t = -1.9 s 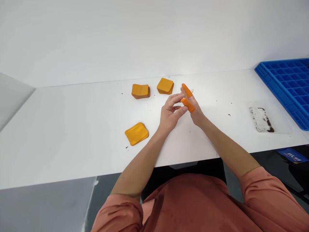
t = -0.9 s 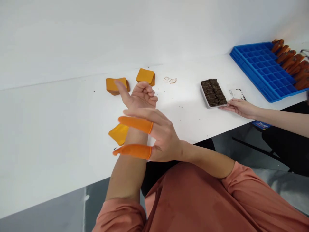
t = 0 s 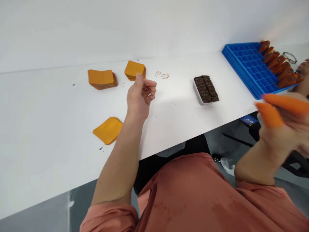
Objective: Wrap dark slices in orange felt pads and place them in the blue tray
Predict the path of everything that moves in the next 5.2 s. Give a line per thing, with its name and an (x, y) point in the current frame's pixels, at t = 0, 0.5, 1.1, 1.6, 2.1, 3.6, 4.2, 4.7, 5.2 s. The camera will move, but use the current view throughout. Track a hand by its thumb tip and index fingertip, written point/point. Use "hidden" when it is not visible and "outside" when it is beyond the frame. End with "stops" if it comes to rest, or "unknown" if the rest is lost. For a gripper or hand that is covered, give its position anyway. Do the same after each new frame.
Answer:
left hand: (130, 62)/(150, 85) (143, 70)/(153, 90) (149, 74)/(155, 91) (154, 77)/(155, 92) (162, 88)/(159, 94) (167, 90)/(163, 97) (167, 91)/(164, 97) (167, 94)/(165, 98) (167, 96)/(167, 99)

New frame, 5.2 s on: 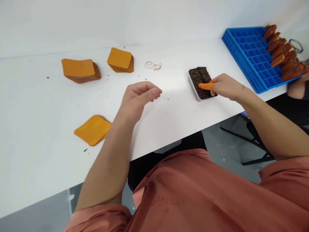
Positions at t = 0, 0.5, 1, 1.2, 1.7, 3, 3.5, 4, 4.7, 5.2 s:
left hand: (157, 91)/(157, 95) (160, 92)/(159, 96) (162, 94)/(161, 97) (163, 94)/(162, 97) (166, 99)/(166, 101) (165, 97)/(163, 107) (204, 122)/(198, 106) (183, 138)/(182, 132) (166, 141)/(169, 149) (166, 144)/(164, 143)
right hand: (198, 87)/(208, 92) (190, 90)/(204, 89) (196, 89)/(207, 92) (198, 89)/(206, 92) (203, 93)/(206, 94) (221, 67)/(219, 84) (188, 104)/(177, 92) (170, 108)/(159, 107) (161, 102)/(156, 106) (165, 110)/(159, 103)

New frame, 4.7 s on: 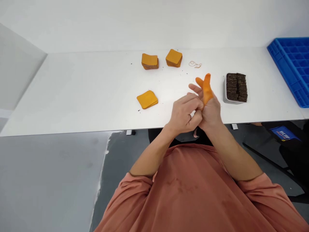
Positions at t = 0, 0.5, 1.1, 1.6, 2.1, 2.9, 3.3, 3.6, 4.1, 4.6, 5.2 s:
left hand: (196, 110)/(197, 114) (197, 109)/(195, 110) (204, 117)/(202, 122) (202, 112)/(192, 112) (182, 91)/(188, 94) (205, 98)/(207, 102) (203, 104)/(204, 107) (206, 104)/(204, 106) (211, 102)/(211, 107) (202, 115)/(202, 109) (201, 102)/(204, 101)
right hand: (200, 82)/(194, 86) (203, 86)/(199, 82) (214, 83)/(208, 72) (208, 88)/(200, 89) (243, 74)/(234, 65) (211, 84)/(204, 75) (203, 82)/(200, 79) (203, 87)/(197, 85) (193, 94)/(201, 74) (229, 90)/(227, 86) (240, 96)/(235, 97)

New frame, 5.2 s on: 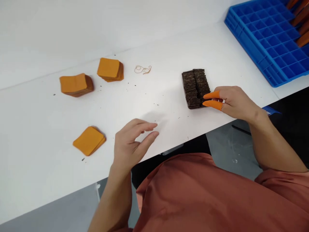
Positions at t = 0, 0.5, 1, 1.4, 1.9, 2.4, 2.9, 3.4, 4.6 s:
clear tub of dark slices: (196, 88) (198, 88) (197, 88) (197, 87) (196, 89) (196, 89) (196, 89) (196, 89) (199, 94)
left hand: (155, 130)/(157, 127) (193, 99)/(196, 102) (202, 94)/(195, 97) (203, 94)/(197, 100) (173, 104)/(170, 107) (162, 108)/(163, 110) (164, 108)/(164, 110) (166, 110)/(166, 111) (192, 113)/(186, 114)
right hand: (205, 102)/(201, 101) (218, 89)/(209, 87) (215, 89)/(208, 87) (215, 87)/(209, 87) (203, 98)/(202, 97) (197, 102)/(204, 102) (197, 103)/(201, 105) (199, 107)/(204, 106) (203, 110)/(205, 106)

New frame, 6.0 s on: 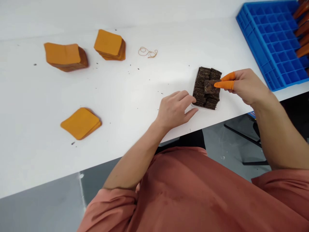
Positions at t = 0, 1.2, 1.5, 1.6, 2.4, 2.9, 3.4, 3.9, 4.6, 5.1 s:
dark square slice: (211, 86) (213, 90) (215, 93) (216, 93) (151, 122) (146, 118) (100, 42) (99, 54) (109, 45) (104, 54)
orange pad pouch: (80, 122) (80, 122) (80, 122) (80, 122) (83, 122) (76, 124) (77, 70) (80, 68) (99, 67) (94, 65)
left hand: (197, 107)/(192, 104) (120, 145)/(116, 146) (105, 143)/(100, 143) (99, 140)/(95, 139) (92, 127)/(86, 119) (75, 126)/(70, 127) (88, 72)/(91, 76) (100, 73)/(106, 79) (103, 75)/(94, 88) (98, 74)/(105, 86)
right hand: (212, 85)/(217, 88) (209, 97)/(217, 87) unknown

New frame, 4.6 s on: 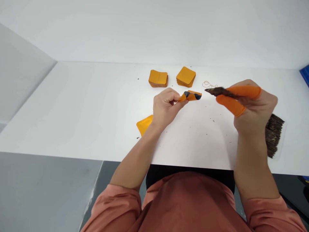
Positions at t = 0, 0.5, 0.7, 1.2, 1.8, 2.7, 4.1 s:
dark square slice: (220, 92) (211, 95) (204, 99) (208, 99) (211, 96) (206, 105) (209, 105)
orange pad pouch: (190, 96) (189, 94) (188, 98) (189, 100) stops
left hand: (186, 99)/(177, 106) (186, 99)/(183, 107) (188, 99)/(189, 104) (191, 104)/(180, 108) (186, 102)/(181, 108) (188, 102)/(179, 107) (186, 104)/(180, 107)
right hand: (215, 98)/(223, 94) (209, 101)/(214, 95) (205, 103)/(208, 98) (210, 103)/(210, 100) (214, 97)/(210, 96) (202, 109)/(208, 108) (210, 105)/(210, 109)

